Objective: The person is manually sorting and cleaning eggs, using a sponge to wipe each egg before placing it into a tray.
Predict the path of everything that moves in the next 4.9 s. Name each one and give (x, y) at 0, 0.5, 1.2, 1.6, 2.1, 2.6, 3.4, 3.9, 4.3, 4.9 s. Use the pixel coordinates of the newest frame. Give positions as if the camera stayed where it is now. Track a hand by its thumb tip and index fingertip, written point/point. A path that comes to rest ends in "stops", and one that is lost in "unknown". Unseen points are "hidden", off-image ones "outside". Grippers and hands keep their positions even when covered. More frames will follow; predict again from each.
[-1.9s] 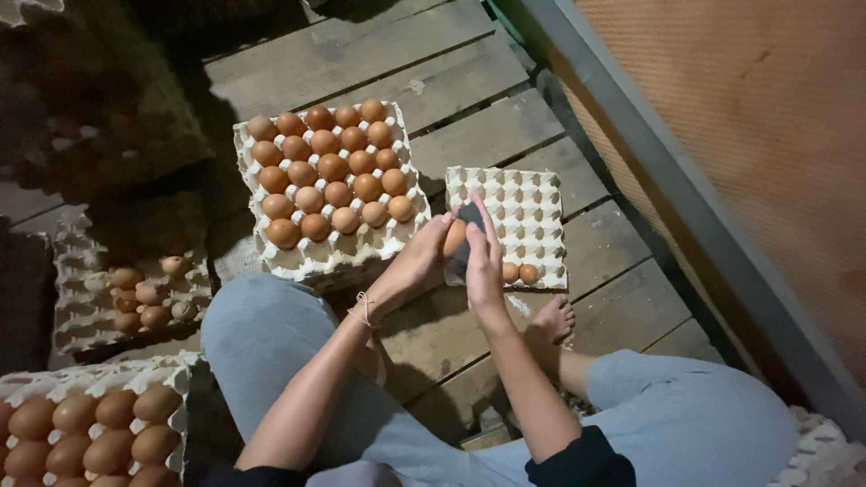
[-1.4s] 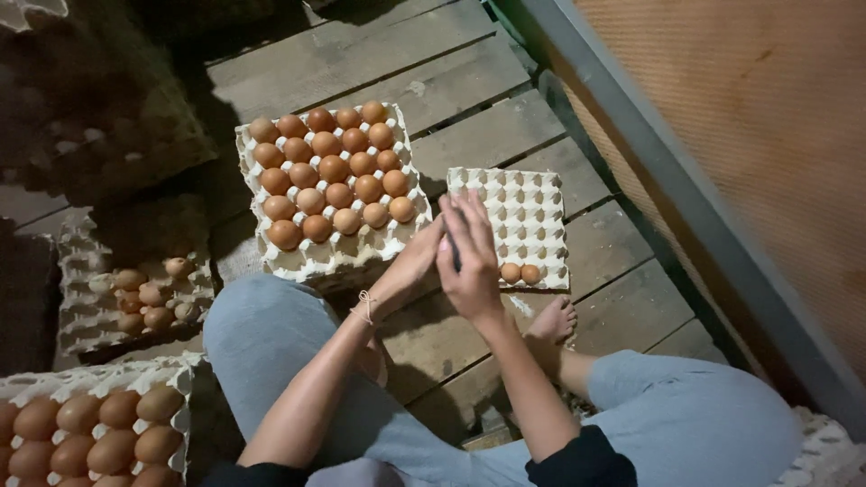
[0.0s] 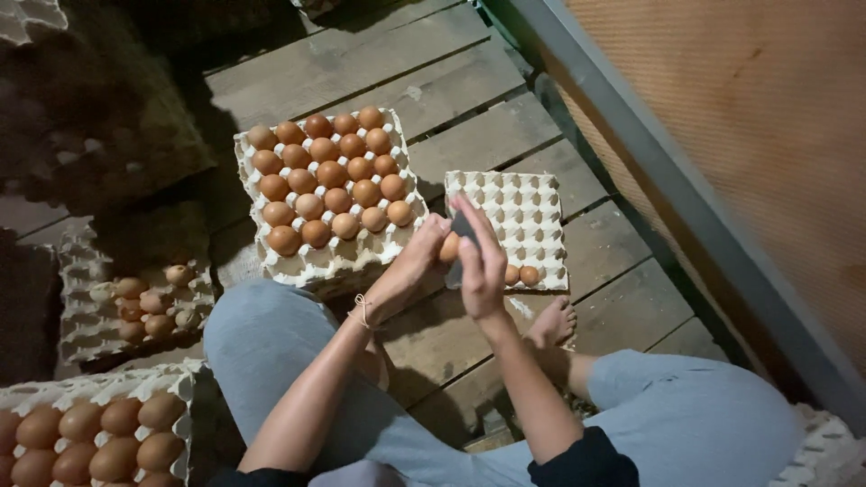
dark gray sponge: (461, 237) (451, 243) (460, 240) (467, 238) (466, 231) (466, 235) (532, 220) (547, 284) (543, 284) (549, 227)
brown egg: (449, 248) (448, 248) (446, 249) (452, 229) (449, 228) (448, 247) (518, 205) (557, 262) (553, 265) hidden
left hand: (453, 218)/(456, 235) (441, 210)/(450, 223) (454, 221)/(465, 222) (442, 214)/(443, 232) (445, 198)/(448, 231) (450, 210)/(456, 236) (454, 216)/(466, 237) (427, 219)/(429, 221) (392, 216)/(393, 220) (291, 236)/(281, 229)
right hand: (459, 235)/(454, 194) (444, 235)/(442, 195) (454, 241)/(442, 210) (455, 237)/(468, 201) (462, 228)/(461, 193) (471, 238)/(446, 210) (502, 216)/(510, 197) (547, 260)/(552, 264) (552, 261)/(559, 267) (538, 227)/(563, 214)

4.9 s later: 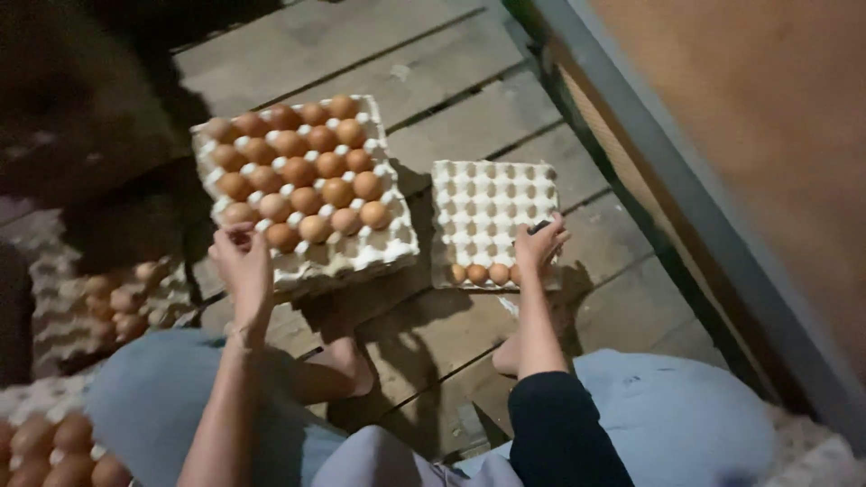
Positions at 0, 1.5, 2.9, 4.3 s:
dark gray sponge: (539, 227) (366, 225) (434, 260) (416, 259)
brown egg: (241, 238) (305, 221) (425, 266) (403, 250)
left hand: (258, 235)/(248, 228) (282, 209)/(296, 213) (405, 242)/(422, 255) (386, 231)/(404, 240)
right hand: (526, 228)/(554, 214) (362, 223)/(380, 179) (424, 266)/(439, 222) (399, 266)/(412, 215)

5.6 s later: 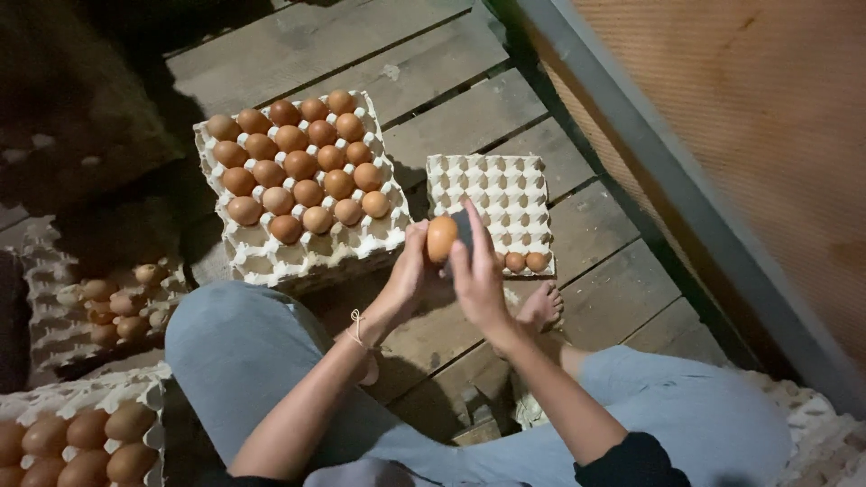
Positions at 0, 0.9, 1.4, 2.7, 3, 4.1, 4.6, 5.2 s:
dark gray sponge: (461, 233) (439, 256) (460, 238) (446, 263) (462, 240) (503, 235) (494, 259) (485, 244)
brown egg: (441, 238) (430, 236) (443, 235) (438, 233) (443, 253) (485, 215) (490, 246) (479, 244)
left hand: (422, 217)/(438, 227) (417, 211)/(449, 229) (429, 210)/(446, 217) (423, 212)/(438, 230) (438, 219)/(458, 229) (391, 226)/(395, 223) (289, 225)/(293, 220) (254, 225)/(256, 221)
right hand: (452, 244)/(458, 200) (425, 265)/(423, 227) (452, 246)/(457, 205) (435, 258)/(431, 221) (453, 245)/(440, 212) (481, 217)/(491, 197) (480, 248)/(492, 233) (476, 247)/(480, 235)

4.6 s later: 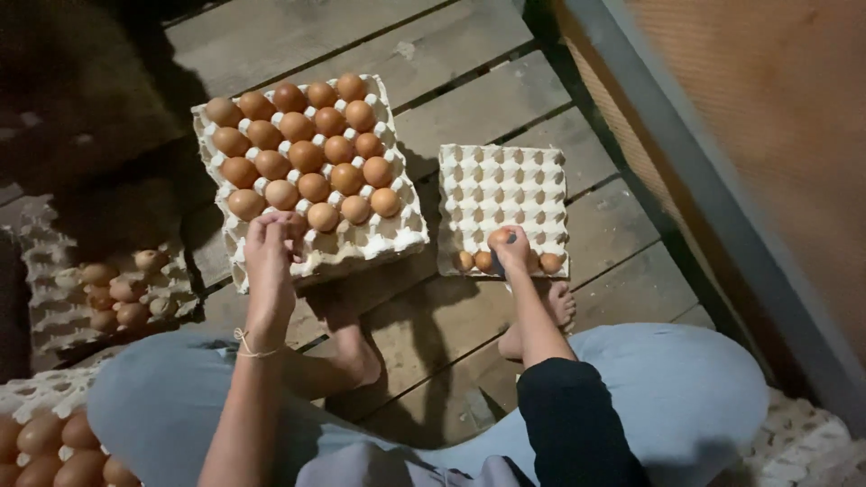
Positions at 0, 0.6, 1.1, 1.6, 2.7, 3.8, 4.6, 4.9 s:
dark gray sponge: (502, 253) (494, 237) (495, 236) (496, 238) (421, 238) (421, 259) (438, 248) (424, 244)
brown egg: (499, 239) (485, 236) (478, 242) stops
brown egg: (283, 221) (283, 221) (283, 221) (274, 219) (400, 260) hidden hidden (392, 232)
left hand: (283, 220)/(288, 214) (251, 216)/(253, 212) (311, 220)/(282, 211) (303, 216)/(275, 210) (413, 243)/(421, 226) (422, 251)/(445, 236) (432, 243)/(439, 249) (411, 218)/(416, 224)
right hand: (488, 241)/(502, 226) (484, 240)/(489, 227) (487, 236)/(499, 212) (496, 213)/(516, 209) (426, 228)/(407, 192) (403, 275)/(390, 233) (438, 244)/(427, 195) (413, 247)/(429, 193)

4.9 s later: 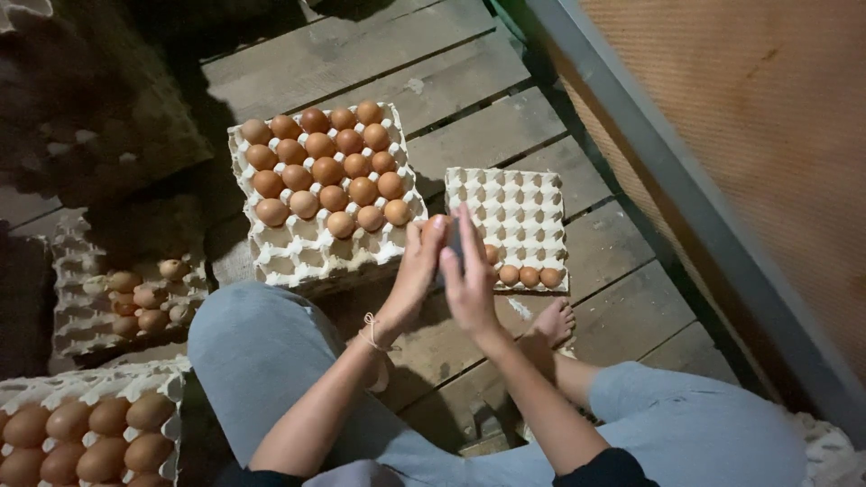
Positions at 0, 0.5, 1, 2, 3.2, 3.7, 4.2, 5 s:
dark gray sponge: (455, 243) (471, 246) (465, 246) (457, 245) (475, 249) (460, 251) (444, 266) (451, 254)
brown egg: (434, 226) (457, 243) (451, 239) (441, 233) (461, 251) (449, 267) hidden hidden
left hand: (443, 220)/(444, 228) (448, 228)/(460, 237) (458, 238)/(465, 234) (430, 211)/(437, 207) (452, 236)/(464, 239) (444, 238)/(460, 262) (428, 225)/(448, 217) (443, 236)/(458, 231)
right hand: (445, 246)/(458, 198) (478, 232)/(472, 200) (461, 242)/(451, 205) (449, 244)/(459, 198) (475, 235)/(459, 200) (455, 254)/(437, 212) (432, 261)/(425, 219) (445, 253)/(433, 215)

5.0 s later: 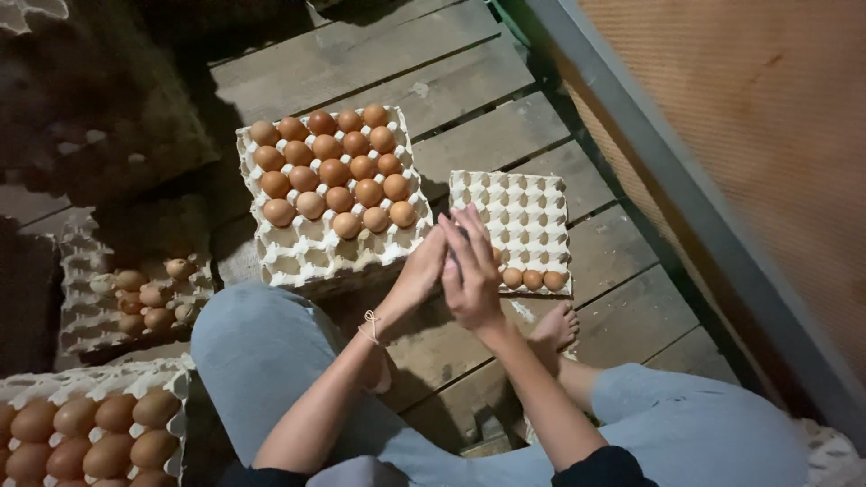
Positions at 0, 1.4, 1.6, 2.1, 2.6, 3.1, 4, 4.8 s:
dark gray sponge: (455, 254) (512, 231) (506, 245) (483, 255) (472, 260) (472, 263) (538, 242) (442, 238)
brown egg: hidden (483, 217) (492, 234) (477, 251) hidden hidden (475, 259) hidden
light brown egg: (346, 225) (346, 225) (346, 225) (346, 225) (346, 225) (346, 225) (367, 210) (406, 225)
left hand: (447, 237)/(462, 233) (399, 220)/(405, 220) (384, 219)/(388, 219) (362, 220)/(365, 219) (323, 228)/(324, 221) (353, 242)/(335, 226) (363, 203)/(359, 208) (425, 222)/(445, 219)
right hand: (448, 253)/(437, 215) (482, 228)/(486, 201) (486, 242)/(492, 223) (473, 259)/(481, 242) (473, 269)/(474, 248) (474, 273)/(473, 247) (551, 220)/(555, 219) (426, 243)/(412, 221)

